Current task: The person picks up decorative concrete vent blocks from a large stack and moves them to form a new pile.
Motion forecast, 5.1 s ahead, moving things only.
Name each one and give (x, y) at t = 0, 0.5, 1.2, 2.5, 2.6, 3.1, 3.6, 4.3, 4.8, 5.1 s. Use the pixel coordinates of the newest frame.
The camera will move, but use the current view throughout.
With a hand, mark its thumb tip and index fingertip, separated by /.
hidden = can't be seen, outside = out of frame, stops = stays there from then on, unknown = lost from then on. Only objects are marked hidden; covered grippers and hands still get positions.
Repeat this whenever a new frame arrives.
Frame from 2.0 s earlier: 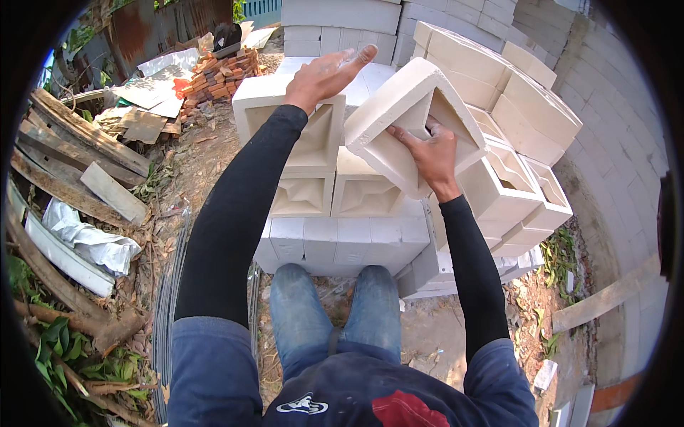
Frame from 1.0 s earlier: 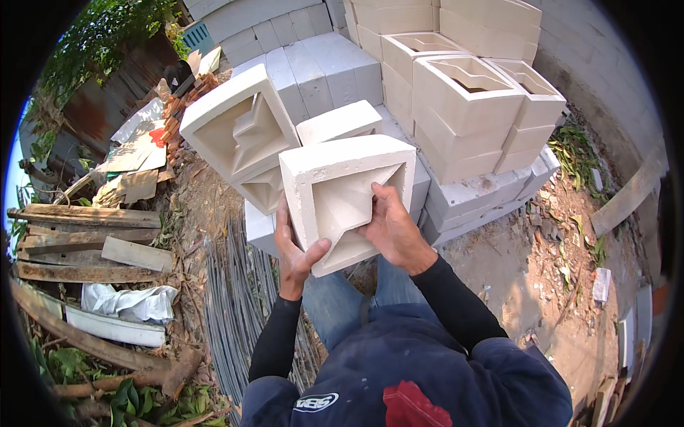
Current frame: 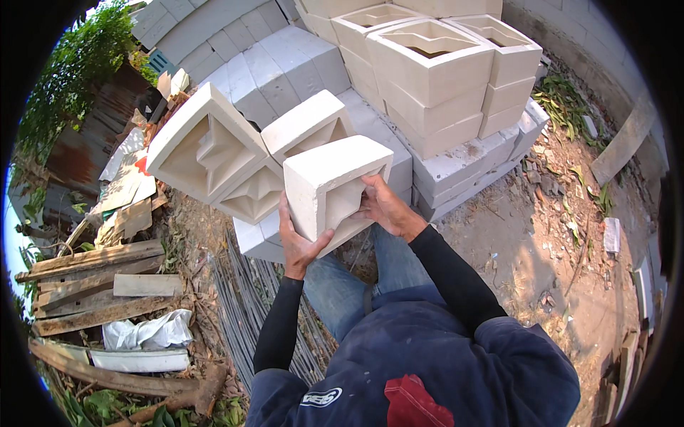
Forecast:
cream concrete vent block: (338, 192) (330, 180) (286, 72) (272, 88) (273, 88) (263, 87) stops
cream concrete vent block: (205, 146) (205, 146) (205, 146) (205, 146) (205, 146) (205, 146) (202, 150) (201, 151) (175, 159) (160, 176)
left hand: (332, 231)/(286, 189) (333, 224)/(288, 183) (250, 146)/(218, 130) (204, 180)/(199, 175) (204, 180)/(200, 175) (175, 162)/(145, 158) (190, 167)/(176, 161) (190, 172)/(175, 164) (179, 187)/(172, 182) (171, 196)/(168, 190)
right hand: (365, 175)/(348, 181) (362, 160)/(345, 162) (305, 16)/(298, 37) (298, 42)/(294, 53) (298, 43)/(294, 54) (313, 114)/(312, 120) (248, 178)/(253, 182) (243, 173)/(256, 159) (204, 132)/(199, 120) (162, 141)/(157, 132)

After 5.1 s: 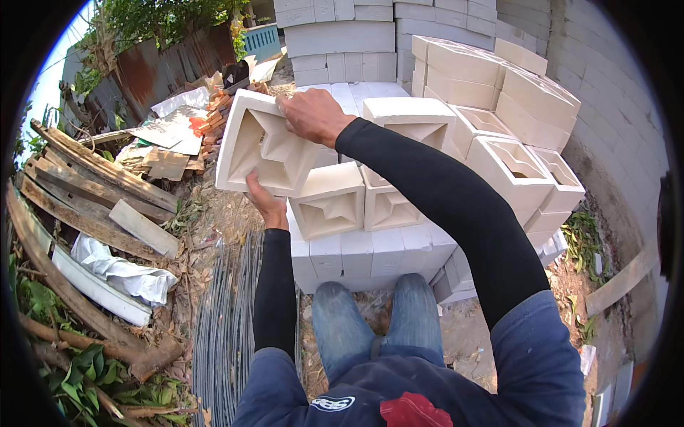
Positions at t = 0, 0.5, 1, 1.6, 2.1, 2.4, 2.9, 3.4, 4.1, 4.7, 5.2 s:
cream concrete vent block: (411, 123) (411, 123) (411, 123) (411, 123) (411, 123) (411, 123) (411, 123) (411, 123) (411, 123) (411, 147) (410, 149)
cream concrete vent block: (267, 144) (293, 138) (316, 145) (325, 150) (318, 149) (315, 147) (311, 147) (313, 147) (332, 157) stops
left hand: (256, 167)/(250, 161) (279, 176)/(281, 174) (301, 181)/(287, 173) (304, 183)/(295, 176) (300, 183)/(292, 181) (299, 180)/(290, 183) (295, 181)/(289, 184) (298, 181)/(288, 184) (382, 131)/(360, 88) (381, 132)/(362, 95) (381, 135)/(368, 106)
right hand: (292, 117)/(292, 106) (300, 101)/(289, 89) (321, 115)/(316, 107) (331, 126)/(324, 111) (440, 86)/(443, 76) (455, 145)/(459, 138) (417, 240)/(419, 232) (417, 247)/(419, 239) (442, 140)/(458, 128) (426, 162)/(431, 152) (427, 163)/(433, 152)

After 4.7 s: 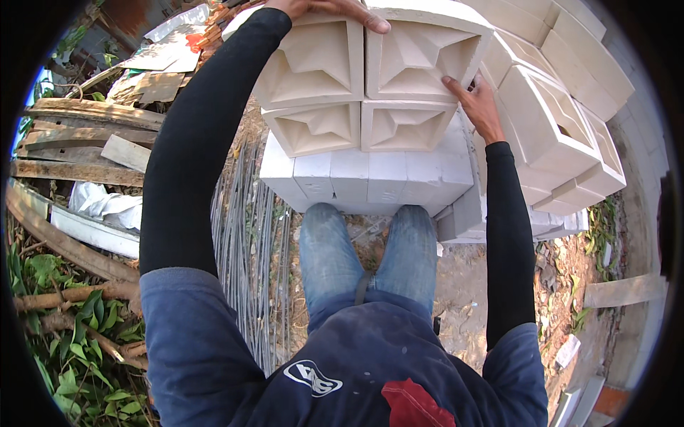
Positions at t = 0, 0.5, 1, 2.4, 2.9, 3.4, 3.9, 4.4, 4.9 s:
cream concrete vent block: (423, 53) (422, 56) (408, 58) (418, 53) stops
left hand: (380, 30)/outside (378, 32)/outside (359, 25)/outside (389, 34)/(388, 6) (381, 33)/outside (374, 31)/outside (380, 31)/outside stops
right hand: (445, 78)/(453, 68) (446, 80)/(455, 68) (432, 104)/(456, 93) (433, 160)/(439, 152) (432, 158)/(439, 150) (427, 160)/(432, 151) (425, 160)/(431, 151) (422, 164)/(427, 156) (424, 148)/(450, 137)

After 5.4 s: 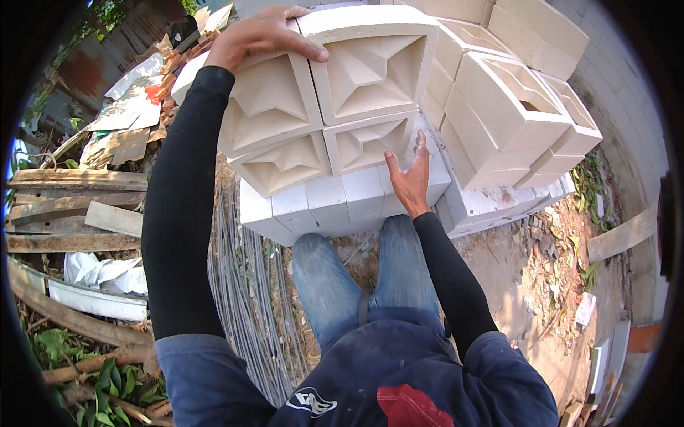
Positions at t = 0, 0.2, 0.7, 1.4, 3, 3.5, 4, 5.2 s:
cream concrete vent block: (511, 98) (511, 98) (511, 98) (511, 98) (511, 103) (502, 102) (508, 100) (513, 325)
left hand: (326, 57)/(302, 13) (329, 55)/(306, 11) (320, 60)/(295, 11) (315, 63)/(301, 15) (477, 78)/(452, 49) (510, 99)/(474, 95) (512, 102)/(496, 96) (495, 298)/(487, 285)
right hand: (389, 155)/(421, 133) (391, 155)/(420, 132) (373, 190)/(389, 162) (372, 192)/(385, 167) (530, 115)/(527, 85) (523, 104)/(525, 94) (526, 106)/(530, 95) (524, 334)/(527, 322)

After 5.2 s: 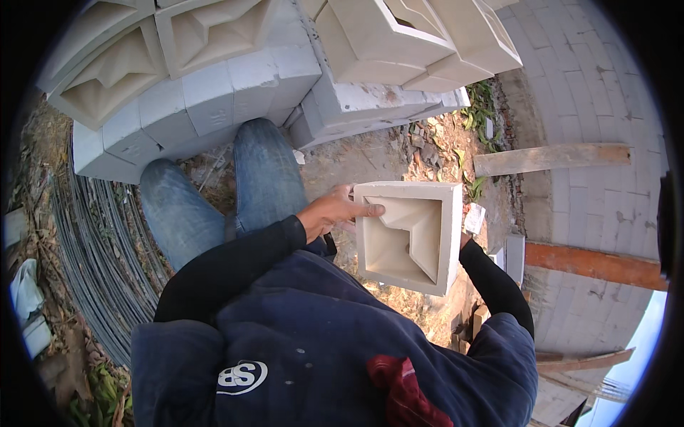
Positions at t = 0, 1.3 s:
cream concrete vent block: (408, 237) (374, 100)
left hand: (384, 208)/(370, 193) (325, 146)/(315, 123)
right hand: (421, 245)/(421, 231) (518, 234)/(504, 78)

